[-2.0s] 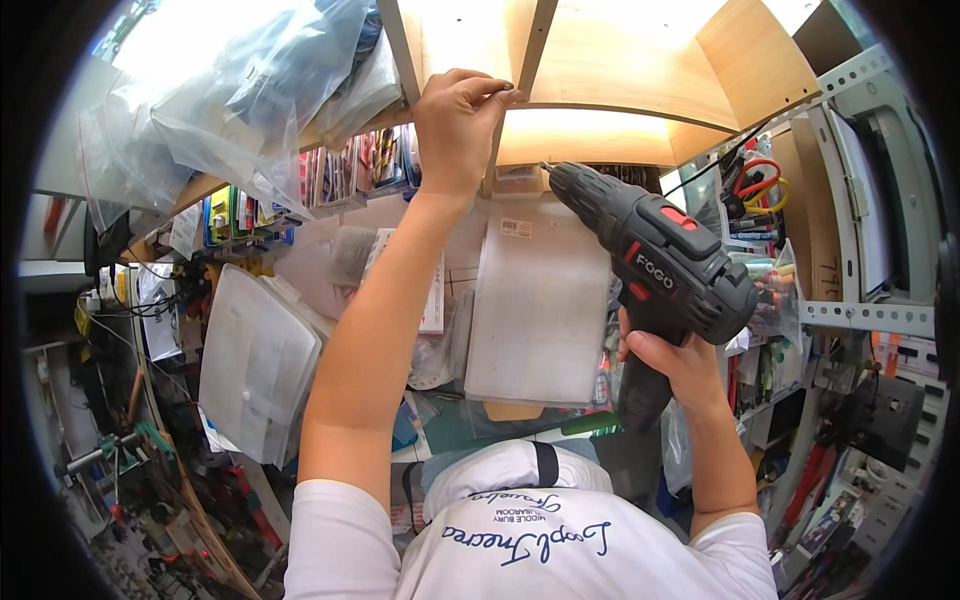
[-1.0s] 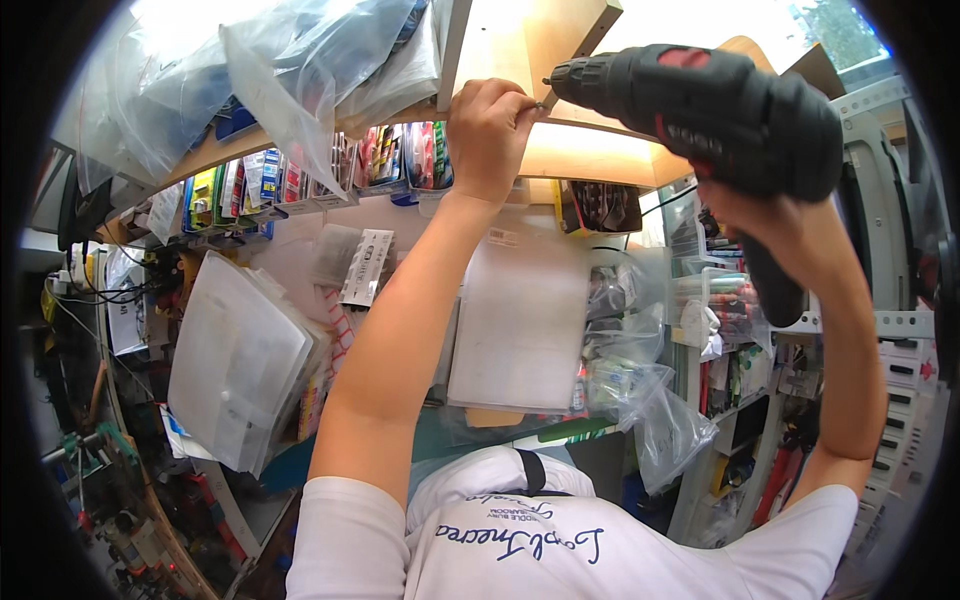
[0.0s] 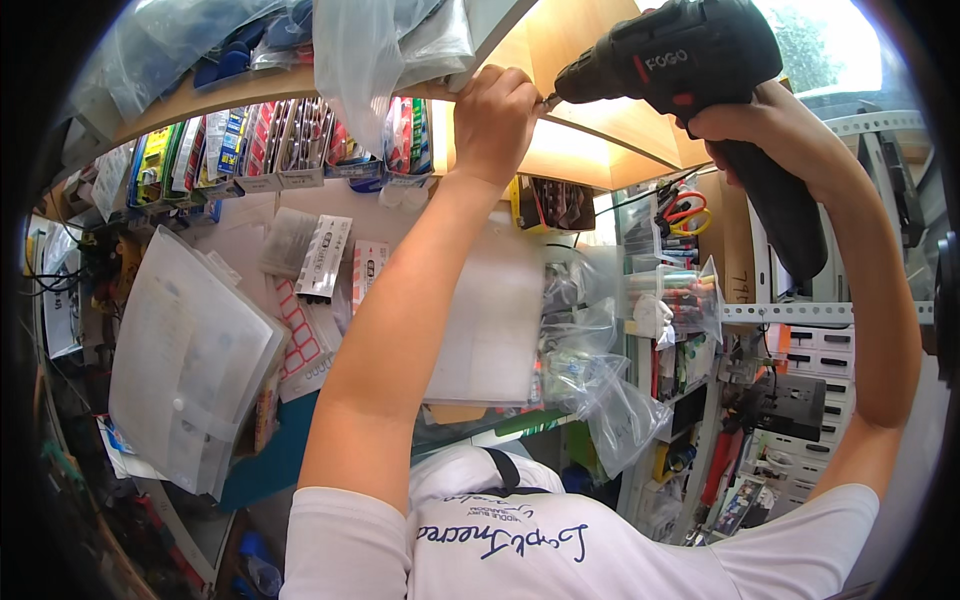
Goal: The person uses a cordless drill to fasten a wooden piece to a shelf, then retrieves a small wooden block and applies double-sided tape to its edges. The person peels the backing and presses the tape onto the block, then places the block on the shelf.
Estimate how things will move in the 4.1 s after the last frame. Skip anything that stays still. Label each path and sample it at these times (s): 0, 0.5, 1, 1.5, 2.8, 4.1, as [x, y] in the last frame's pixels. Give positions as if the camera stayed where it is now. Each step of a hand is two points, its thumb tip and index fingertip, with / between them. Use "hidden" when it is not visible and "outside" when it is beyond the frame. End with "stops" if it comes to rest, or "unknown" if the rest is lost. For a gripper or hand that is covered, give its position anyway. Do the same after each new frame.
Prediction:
black cordless drill: [702, 72] [700, 62] [698, 55] [695, 53] [757, 142] [711, 86]
right hand: [699, 128]/[702, 128] [699, 119]/[692, 116] [698, 112]/[691, 118] [694, 114]/[696, 119] [746, 202]/[729, 191] [711, 137]/[690, 127]

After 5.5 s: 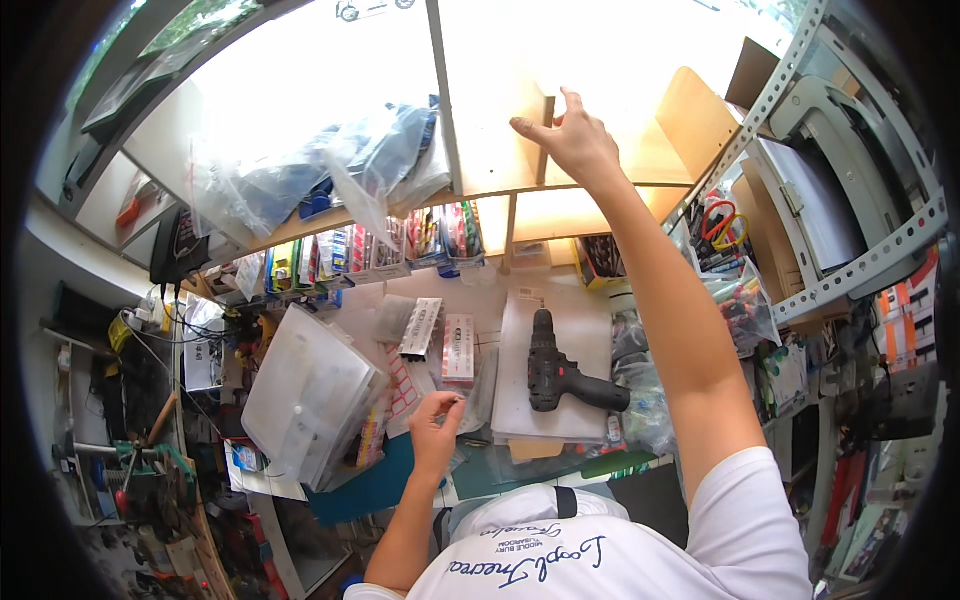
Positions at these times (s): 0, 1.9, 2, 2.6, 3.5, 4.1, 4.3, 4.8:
wooden divider board with rounded corner: [540, 132] [525, 133] [525, 132] [516, 125] [505, 132] stops
left hand: [460, 403]/[458, 401] [442, 417]/[439, 415] [442, 417]/[439, 415] [448, 418]/[444, 412] [433, 425]/[437, 419] [389, 471]/[385, 466] [308, 492]/[315, 484] [270, 464]/[287, 451]
right hand: [519, 126]/[565, 106] [521, 118]/[535, 129] [521, 118]/[535, 129] [532, 116]/[550, 119] [566, 436]/[570, 413] [522, 421]/[517, 403] [434, 356]/[429, 352] [342, 344]/[350, 337]

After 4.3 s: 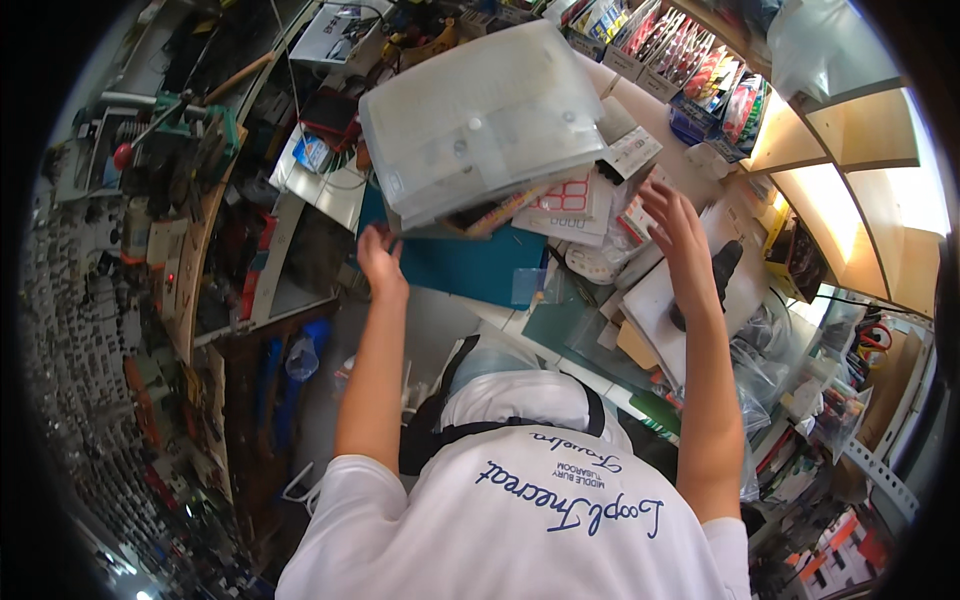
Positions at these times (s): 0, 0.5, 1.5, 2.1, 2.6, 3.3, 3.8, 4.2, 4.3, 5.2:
wooden divider board with rounded corner: [867, 129] [867, 129] [867, 129] [867, 129] [867, 129] [867, 129] [865, 107] [880, 144] [874, 137] [844, 101]
stack of translucent plastic folders: [480, 126] [482, 114] [884, 292] [885, 267] [902, 263] [904, 233] [914, 245] stops
left hand: [372, 223]/[382, 218] [359, 167]/[384, 165] [867, 215]/[849, 213] [865, 179]/[843, 166] [837, 248]/[831, 240] [858, 214]/[850, 204] [866, 133]/[850, 93] [872, 155]/[884, 122] [866, 153]/[875, 115] [834, 124]/[834, 87]
right hand: [673, 201]/[651, 189] [577, 103]/[570, 105] [903, 351]/[893, 327] [907, 323]/[900, 303] [871, 334]/[869, 325] [882, 265]/[877, 256] [915, 277]/[906, 278] [879, 292]/[869, 287] [871, 294]/[861, 289] [806, 300]/[799, 297]

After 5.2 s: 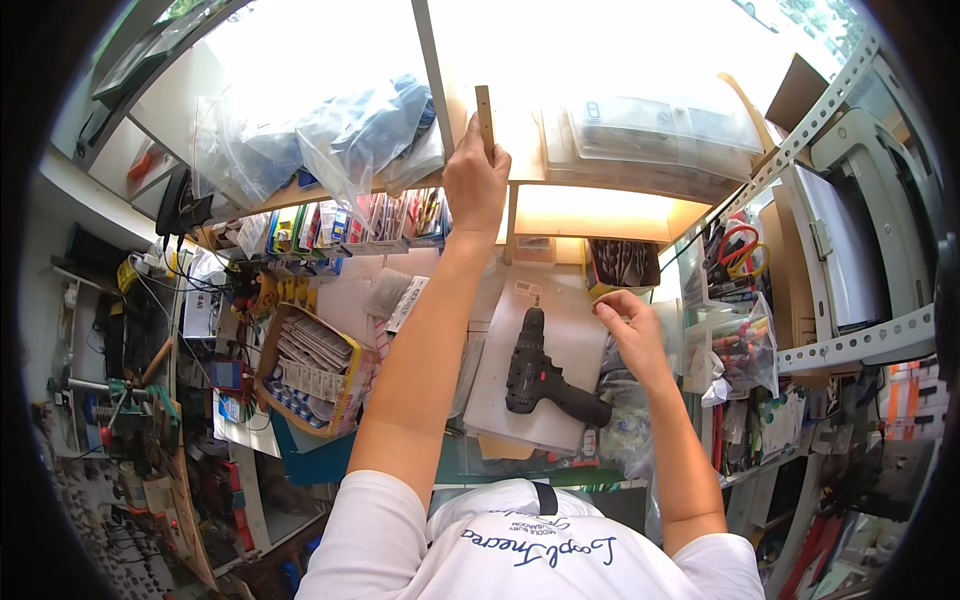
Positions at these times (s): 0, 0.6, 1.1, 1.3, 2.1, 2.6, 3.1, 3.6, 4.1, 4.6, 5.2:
wooden divider board with rounded corner: [486, 120] [542, 120] [543, 119] [546, 118] [536, 129] [520, 131] [525, 133] [528, 133] [522, 130] stops
left hand: [497, 148]/[474, 116] [541, 149]/[526, 116] [554, 148]/[529, 122] [555, 148]/[527, 120] [553, 88]/[496, 42] [516, 79]/[502, 73] [528, 81]/[510, 77] [526, 70]/[509, 62] [517, 74]/[498, 37] stops
right hand: [602, 306]/[599, 307] [607, 350]/[603, 348] [595, 368]/[592, 366] [590, 366]/[588, 366] [588, 377]/[586, 376] [595, 392]/[593, 390] [579, 393]/[576, 392] [585, 399]/[582, 399] [580, 401]/[578, 397] [571, 404]/[570, 400] [574, 406]/[573, 402]

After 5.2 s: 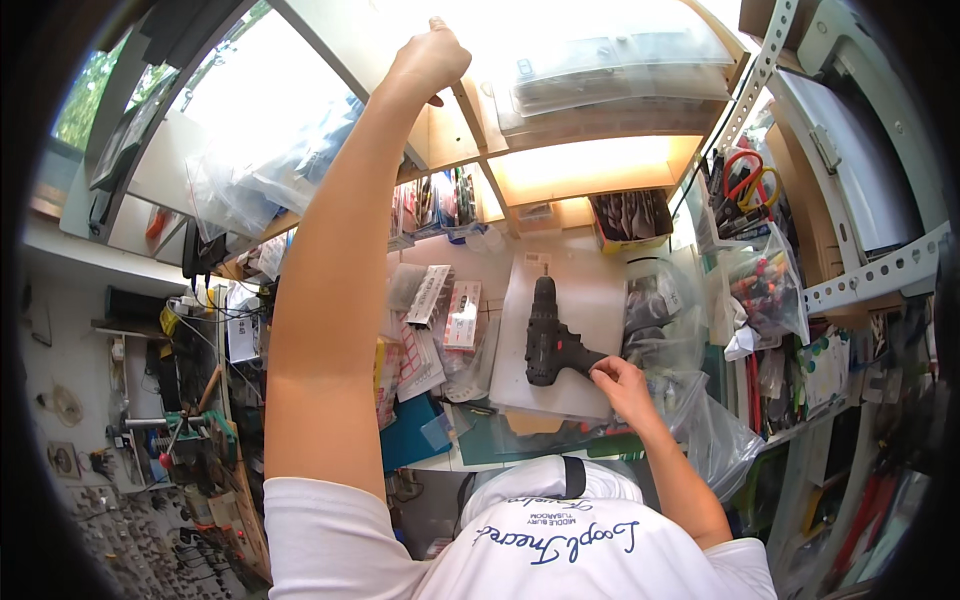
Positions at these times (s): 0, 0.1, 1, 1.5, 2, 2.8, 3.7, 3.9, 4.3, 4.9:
wooden divider board with rounded corner: [466, 105] [462, 108] [427, 210] [478, 428] [458, 413] [465, 410] stops
yellow cardboard box of packets: [387, 375] [387, 375] [387, 375] [387, 375] [359, 362] [337, 381] [623, 191] [621, 186] [632, 183] [627, 174]
left hand: [456, 57]/[431, 24] [453, 57]/[428, 26] [377, 145]/[366, 121] [441, 457]/[434, 421] [349, 400]/[346, 400] [319, 428]/[322, 417] [555, 181]/[559, 187] [578, 195]/[563, 176] [590, 191]/[567, 162] [427, 416]/[437, 407]
right hand: [595, 373]/[595, 370] [590, 372]/[590, 369] [607, 403]/[602, 401] [531, 433]/[533, 412] [486, 430]/[497, 410] [490, 410]/[506, 394] [672, 220]/[678, 222] [668, 205]/[680, 216] [663, 205]/[687, 212] [544, 422]/[557, 403]

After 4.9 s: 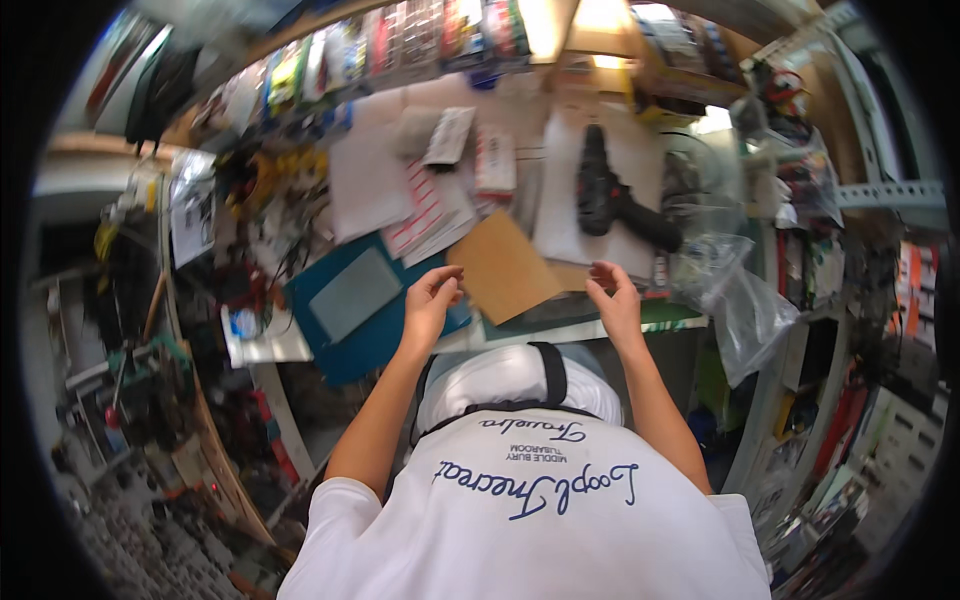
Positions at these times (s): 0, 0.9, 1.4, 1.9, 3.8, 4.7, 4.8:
wooden divider board with rounded corner: [502, 267] [498, 271] [409, 278] [366, 256] hidden hidden hidden
left hand: [454, 278]/[461, 268] [366, 320]/[370, 310] [330, 221]/[335, 212] [326, 201]/[325, 190] outside outside outside
right hand: [587, 282]/[596, 263] [559, 285]/[577, 278] [522, 276]/[535, 277] [462, 281]/[477, 273] outside [591, 9]/[591, 3] [590, 11]/[590, 4]

